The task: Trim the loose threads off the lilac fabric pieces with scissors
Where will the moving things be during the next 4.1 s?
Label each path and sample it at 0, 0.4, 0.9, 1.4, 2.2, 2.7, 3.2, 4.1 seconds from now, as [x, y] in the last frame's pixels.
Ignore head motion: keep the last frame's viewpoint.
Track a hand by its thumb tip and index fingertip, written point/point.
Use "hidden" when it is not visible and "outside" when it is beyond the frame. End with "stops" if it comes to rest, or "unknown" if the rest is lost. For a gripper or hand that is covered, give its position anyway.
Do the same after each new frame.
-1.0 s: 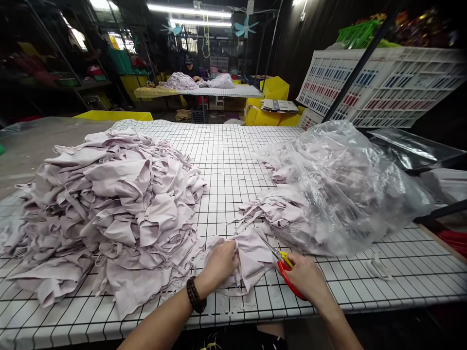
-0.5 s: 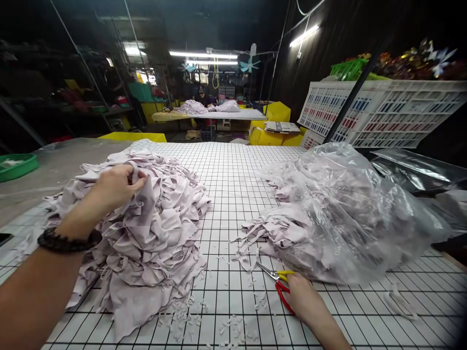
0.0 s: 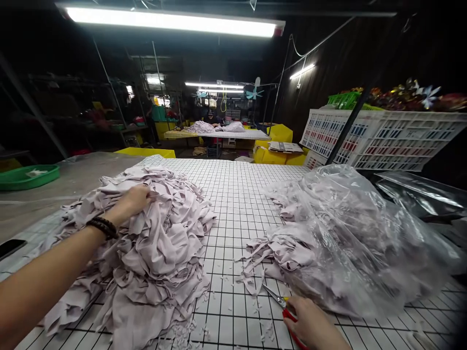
red and yellow scissors: [287, 307] [285, 302] [290, 311] [290, 311] [290, 311] [291, 313] [295, 320] [291, 307]
lilac fabric piece: [155, 228] [142, 188] hidden hidden hidden hidden hidden hidden
lilac fabric piece: hidden hidden [276, 253] [263, 249] [251, 265] [256, 263] [268, 255] [267, 258]
left hand: [160, 198]/[152, 201] [139, 164]/[125, 170] [273, 253]/[270, 250] [231, 242]/[230, 250] [240, 293]/[237, 306] [244, 295]/[240, 314] [264, 277]/[267, 288] [263, 283]/[264, 292]
right hand: [292, 318]/[292, 321] [291, 312]/[291, 316] [292, 262]/[286, 261] [272, 257]/[269, 245] [266, 277]/[260, 279] [311, 337]/[305, 325] [319, 344]/[303, 328] [283, 326]/[297, 313]

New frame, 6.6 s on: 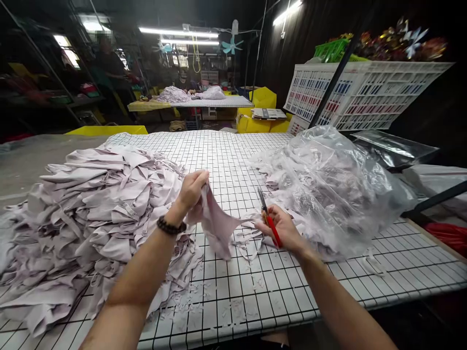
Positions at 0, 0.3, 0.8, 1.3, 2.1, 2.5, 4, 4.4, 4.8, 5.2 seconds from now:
red and yellow scissors: [268, 218] [259, 244] [258, 264] [234, 235] [239, 254] [238, 254] [252, 237] [245, 265] [242, 284] [278, 264]
lilac fabric piece: [217, 224] [216, 241] [215, 239] [215, 236] [215, 239] [216, 238] [119, 200] [115, 198] stops
lilac fabric piece: hidden hidden hidden hidden hidden hidden hidden hidden [262, 242] [260, 261]
left hand: [209, 172]/[204, 186] [241, 200]/[234, 204] [237, 250]/[243, 253] [213, 246]/[216, 250] [219, 246]/[221, 254] [220, 247]/[220, 255] [143, 161]/[120, 162] [235, 221]/[229, 229] [265, 239]/[272, 251] unknown
right hand: [258, 225]/[265, 218] [248, 245]/[255, 244] [248, 268]/[257, 262] [221, 242]/[231, 233] [236, 260]/[245, 251] [237, 258]/[245, 251] [259, 238]/[258, 232] [242, 267]/[247, 262] [247, 288]/[247, 281] [270, 267]/[273, 261]

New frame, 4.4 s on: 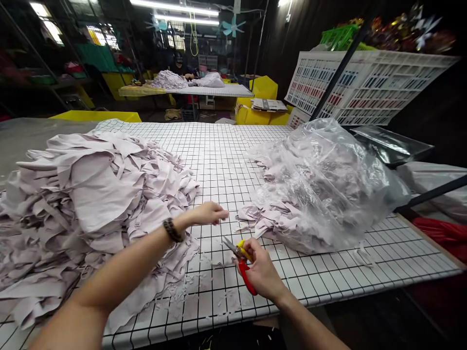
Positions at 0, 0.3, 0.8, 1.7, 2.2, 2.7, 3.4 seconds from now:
red and yellow scissors: [242, 258] [238, 277] [274, 257] [255, 222] [259, 249] [251, 252] [251, 253]
lilac fabric piece: hidden [259, 235] [256, 253] [232, 236] [229, 241] [221, 235] [221, 236]
left hand: [232, 214]/[225, 221] [261, 231]/[268, 243] unknown
right hand: [238, 260]/[243, 255] [243, 280]/[243, 273] [266, 260]/[270, 254] [248, 228]/[256, 222] [252, 255]/[265, 245] [248, 258]/[259, 248] [245, 256]/[260, 250]

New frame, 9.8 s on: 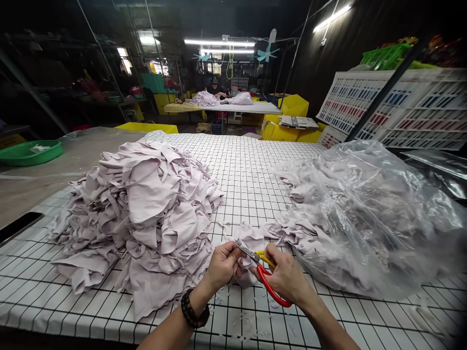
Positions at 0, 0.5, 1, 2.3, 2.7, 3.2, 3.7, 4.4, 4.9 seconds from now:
red and yellow scissors: [262, 264] [279, 257] [269, 243] [313, 257] [259, 252] [241, 245] [262, 234] [274, 249] [278, 271]
lilac fabric piece: [248, 253] [241, 242] [151, 170] [131, 182] stops
lilac fabric piece: hidden hidden hidden [281, 234] [246, 254] [247, 259] [253, 256] stops
left hand: [243, 248]/[243, 257] [223, 216]/[224, 225] [175, 128]/[159, 143] [254, 223]/[252, 229] [223, 271]/[223, 283] [229, 273]/[238, 276] [242, 255]/[251, 257] [248, 256]/[252, 263] [252, 252]/[254, 258]
right hand: [258, 268]/[270, 265] [268, 259]/[276, 260] [275, 245]/[274, 241] [300, 254]/[310, 250] [259, 256]/[262, 251] [242, 250]/[245, 243] [260, 239]/[264, 231] [264, 253]/[274, 244] [273, 279]/[286, 269]

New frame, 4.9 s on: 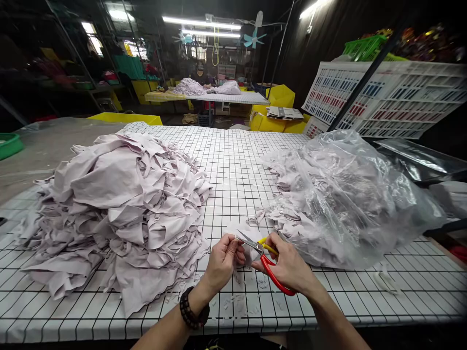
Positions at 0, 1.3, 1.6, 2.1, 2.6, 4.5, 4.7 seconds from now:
red and yellow scissors: [265, 255] [259, 258] [259, 259] [266, 256] hidden [279, 218] [250, 195]
lilac fabric piece: [244, 243] [243, 240] [243, 241] [243, 245] [226, 253] [248, 238] [252, 235]
left hand: [240, 240]/[242, 245] [239, 248]/[242, 254] [239, 249]/[243, 255] [235, 253]/[238, 261] [201, 243]/[208, 242] [229, 230]/[234, 231] [245, 246]/[250, 257]

